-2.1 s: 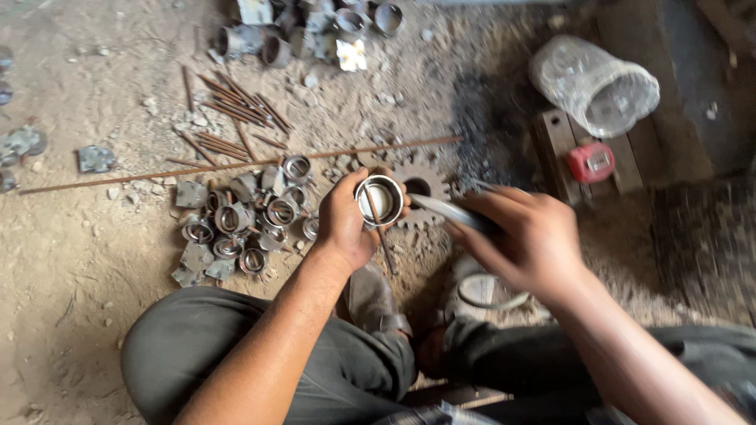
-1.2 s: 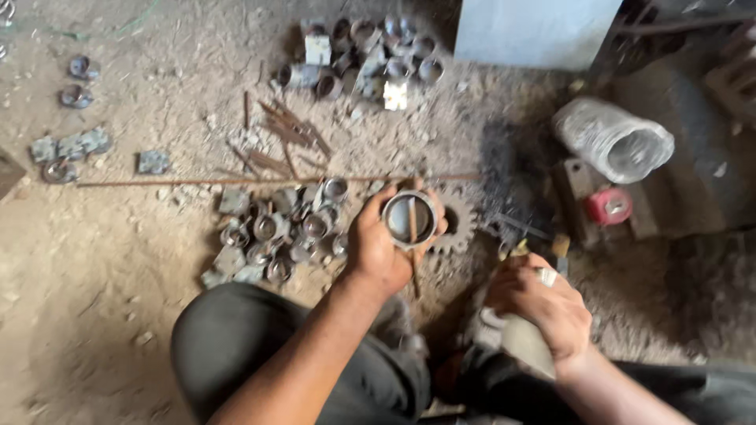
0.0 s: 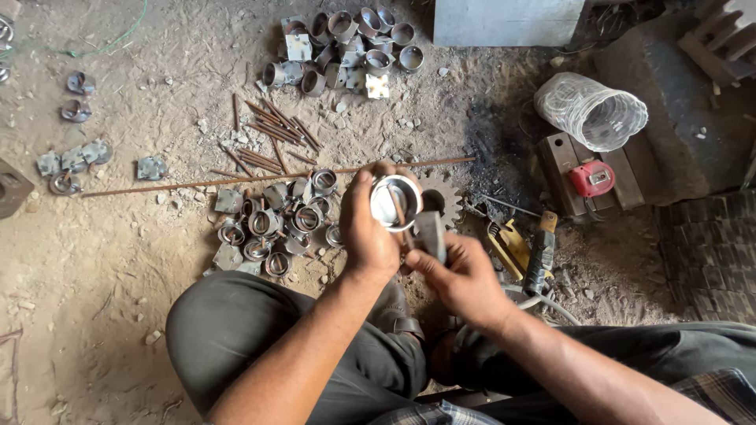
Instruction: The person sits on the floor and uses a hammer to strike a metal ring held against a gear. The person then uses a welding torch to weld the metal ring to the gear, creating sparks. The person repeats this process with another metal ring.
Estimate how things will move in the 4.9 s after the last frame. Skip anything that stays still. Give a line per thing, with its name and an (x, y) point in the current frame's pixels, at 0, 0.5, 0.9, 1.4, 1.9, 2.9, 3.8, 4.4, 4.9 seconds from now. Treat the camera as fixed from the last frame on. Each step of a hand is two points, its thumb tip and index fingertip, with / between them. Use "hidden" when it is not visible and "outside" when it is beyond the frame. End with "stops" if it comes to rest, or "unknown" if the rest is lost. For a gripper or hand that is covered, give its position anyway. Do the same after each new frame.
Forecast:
metal socket with inner ring: (396, 202) (407, 218) (416, 217) (422, 209) (429, 214) (410, 211) (415, 202) (403, 194) (406, 196)
short rusty rod: (405, 227) (428, 226) (463, 219) (447, 211) (462, 205) (470, 199) (486, 202) (459, 209) (471, 205)
flat steel chisel: (431, 240) (476, 219) (501, 204) (506, 211) (516, 189) (562, 187) (564, 177) (540, 186) (542, 183)
left hand: (362, 173)/(391, 172) (416, 230)/(422, 173) (439, 256)/(431, 191) (448, 224)/(435, 195) (453, 230)/(446, 202) (439, 223)/(423, 194) (406, 192)/(413, 180) (394, 188)/(413, 180) (397, 190)/(419, 186)
right hand: (410, 259)/(406, 259) (460, 242)/(456, 242) (475, 239)/(467, 220) (474, 215)/(470, 206) (483, 194)/(477, 195) (518, 188)/(513, 189) (535, 179)/(536, 182) (509, 191)/(510, 192) (515, 184)/(513, 190)

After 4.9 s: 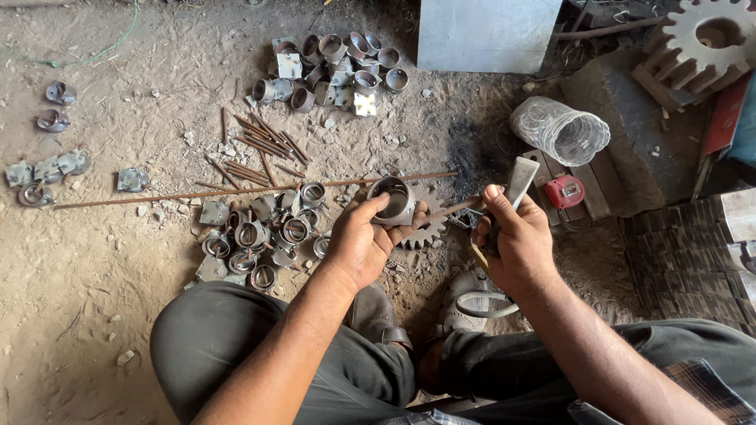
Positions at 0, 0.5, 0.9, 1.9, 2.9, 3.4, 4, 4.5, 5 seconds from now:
metal socket with inner ring: (391, 201) (399, 202) (392, 202) (366, 185) (373, 188) (377, 190) (387, 195) (411, 207) (424, 211)
short rusty rod: (452, 209) (453, 242) (430, 238) (407, 217) (417, 221) (417, 227) (422, 225) (434, 229) (430, 225)
flat steel chisel: (516, 189) (481, 201) (457, 210) (439, 227) (457, 216) (458, 225) (462, 223) (465, 225) (467, 229)
left hand: (383, 195)/(404, 192) (404, 201)/(412, 195) (415, 214)/(396, 182) (373, 186)/(375, 170) (383, 189)/(379, 159) (403, 220)/(387, 159) (413, 228)/(394, 163) (420, 240)/(420, 171) (426, 242)/(418, 161)
right hand: (492, 190)/(491, 196) (449, 216)/(456, 216) (426, 235)/(436, 226) (423, 244)/(426, 241) (445, 232)/(438, 240) (442, 238)/(437, 245) (450, 235)/(447, 248) (441, 237)/(438, 238) (445, 240)/(442, 243)

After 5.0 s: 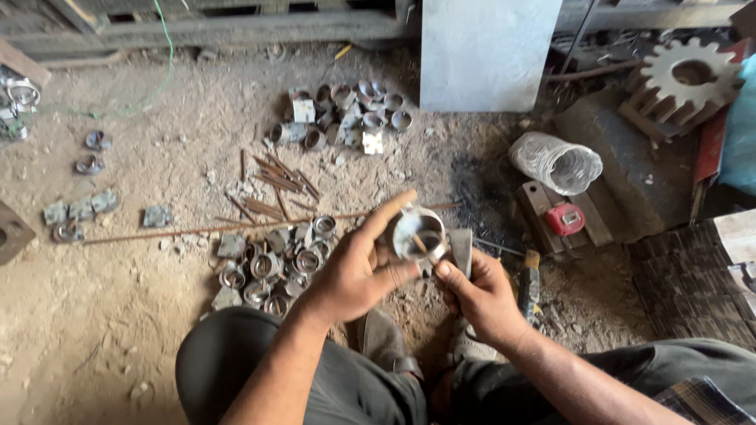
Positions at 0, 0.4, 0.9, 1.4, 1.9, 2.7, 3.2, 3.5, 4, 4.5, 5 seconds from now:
metal socket with inner ring: (418, 235) (399, 211) (401, 209) (372, 192) (383, 198) (382, 201) (386, 206) (397, 219) (420, 239) (409, 221) (370, 200)
short rusty rod: (426, 251) (416, 239) (416, 237) (410, 231) (417, 247) (405, 232) (416, 251) (425, 251) (433, 255) (422, 239) (405, 247)
flat steel chisel: (461, 255) (456, 247) (456, 246) (467, 239) (505, 289) (447, 274) (500, 274) (467, 256) (469, 261) (461, 256) (435, 309)
left hand: (420, 264)/(413, 191) (400, 235)/(398, 180) (411, 242)/(396, 178) (382, 214)/(381, 178) (376, 223)/(390, 182) (376, 219)/(391, 185) (388, 240)/(393, 179) (409, 258)/(399, 180) (431, 269)/(424, 204) (433, 259)/(408, 183) (399, 230)/(374, 166)
right hand: (440, 265)/(438, 268) (435, 262)/(431, 267) (431, 260)/(428, 262) (461, 254)/(446, 254) (475, 292)/(464, 286) (464, 291)/(471, 268) (487, 298)/(475, 277) (450, 282)/(447, 276) (446, 281)/(443, 282) (438, 275)/(435, 278) (438, 325)/(434, 294)

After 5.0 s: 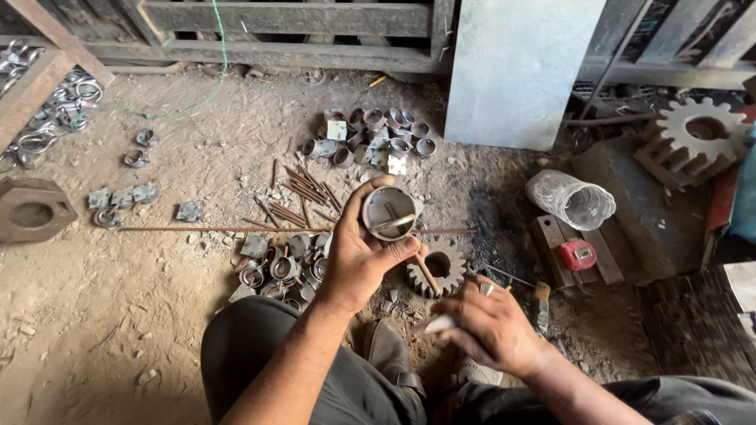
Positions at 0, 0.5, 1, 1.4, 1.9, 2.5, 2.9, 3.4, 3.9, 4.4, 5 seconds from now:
metal socket with inner ring: (390, 214) (387, 222) (372, 220) (365, 227) (383, 260) (339, 230) (347, 232) (411, 227) (415, 228) (419, 231) (415, 222)
short rusty rod: (418, 259) (410, 275) (402, 274) (397, 292) (417, 322) (388, 300) (401, 289) (434, 239) (442, 240) (449, 248) (440, 242)
flat steel chisel: (442, 323) (451, 341) (466, 368) (465, 345) (477, 362) (468, 407) (474, 302) (479, 295) (457, 286) (462, 294) (472, 295)
left hand: (415, 241)/(395, 184) (405, 253)/(394, 189) (395, 256)/(379, 181) (381, 270)/(371, 181) (411, 301)/(390, 215) (375, 275)/(337, 177) (384, 268)/(339, 183) (439, 236)/(405, 192) (441, 239)/(407, 200) (446, 243)/(408, 201) (442, 240)/(405, 194)
right hand: (444, 339)/(442, 309) (462, 366)/(459, 328) (472, 362)/(471, 332) (485, 354)/(483, 316) (487, 370)/(486, 326) (469, 349)/(477, 340) (484, 310)/(485, 296) (490, 295)/(460, 287) (468, 293)/(446, 299) (470, 296)/(444, 289) (478, 295)/(455, 291)

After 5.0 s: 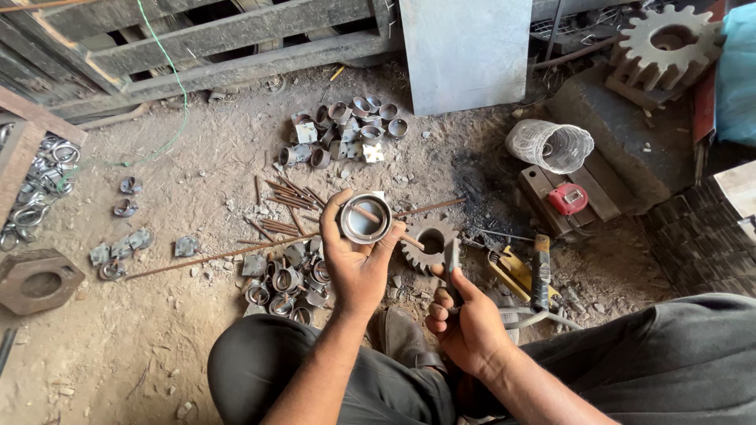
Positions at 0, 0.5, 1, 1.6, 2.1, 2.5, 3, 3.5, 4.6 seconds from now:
metal socket with inner ring: (366, 218) (390, 225) (382, 222) (369, 224) (364, 224) (390, 223) (390, 239) stops
short rusty rod: (396, 231) (416, 242) (419, 243) (403, 231) (406, 233) (422, 236) (429, 245) (420, 249) (420, 250)
flat steel chisel: (452, 272) (468, 250) (481, 245) (455, 260) (473, 246) (494, 232) (505, 234) (501, 237) (506, 247)
left hand: (397, 229)/(350, 192) (422, 242)/(380, 199) (412, 237)/(371, 198) (403, 227)/(349, 203) (401, 228)/(350, 202) (420, 243)/(378, 200) (418, 257)/(397, 212) (421, 259)/(401, 217) (420, 261)/(403, 217)
right hand: (458, 270)/(435, 272) (447, 260)/(446, 249) (460, 256)/(458, 249) (445, 271)/(428, 273) (449, 255)/(447, 253) (454, 246)/(470, 233) (464, 247)/(481, 236) (459, 249)/(476, 240) (460, 257)/(483, 246)

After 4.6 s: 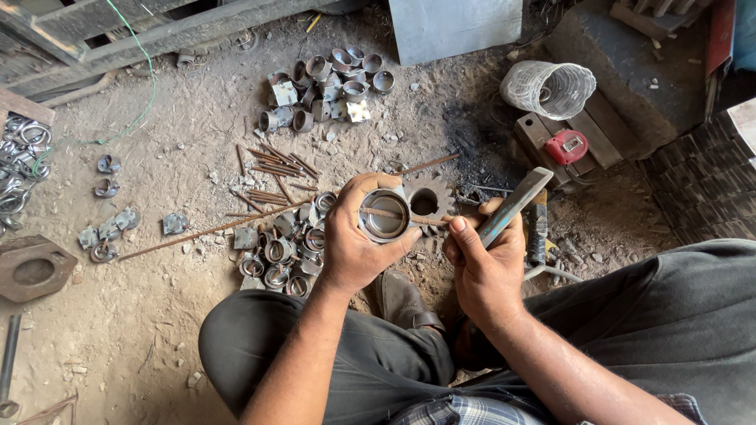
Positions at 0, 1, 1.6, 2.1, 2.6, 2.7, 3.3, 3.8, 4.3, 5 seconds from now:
metal socket with inner ring: (384, 215) (384, 219) (384, 218) (355, 204) (364, 203) (352, 202) (353, 204) (358, 201) (354, 201) (349, 207)
short rusty rod: (416, 218) (417, 224) (411, 222) (392, 206) (405, 209) (391, 205) (400, 213) (398, 194) (398, 196) (391, 202)
flat steel chisel: (510, 209) (502, 214) (497, 215) (448, 226) (464, 222) (444, 226) (483, 247) (460, 222) (671, 276) (670, 252)
left hand: (416, 230)/(394, 183) (412, 232)/(394, 189) (421, 227)/(391, 197) (390, 204)/(360, 181) (394, 211)/(363, 180) (385, 204)/(355, 171) (383, 213)/(355, 178) (378, 223)/(358, 172) (362, 229)/(359, 179) (351, 239)/(352, 176)
right hand: (460, 223)/(484, 209) (455, 225)/(474, 216) (452, 225)/(471, 217) (448, 245)/(439, 253) (442, 247)/(440, 241) (442, 246)/(440, 246) (456, 247)/(450, 240) (459, 235)/(442, 225) (576, 249)/(526, 230) (590, 265)/(562, 232)

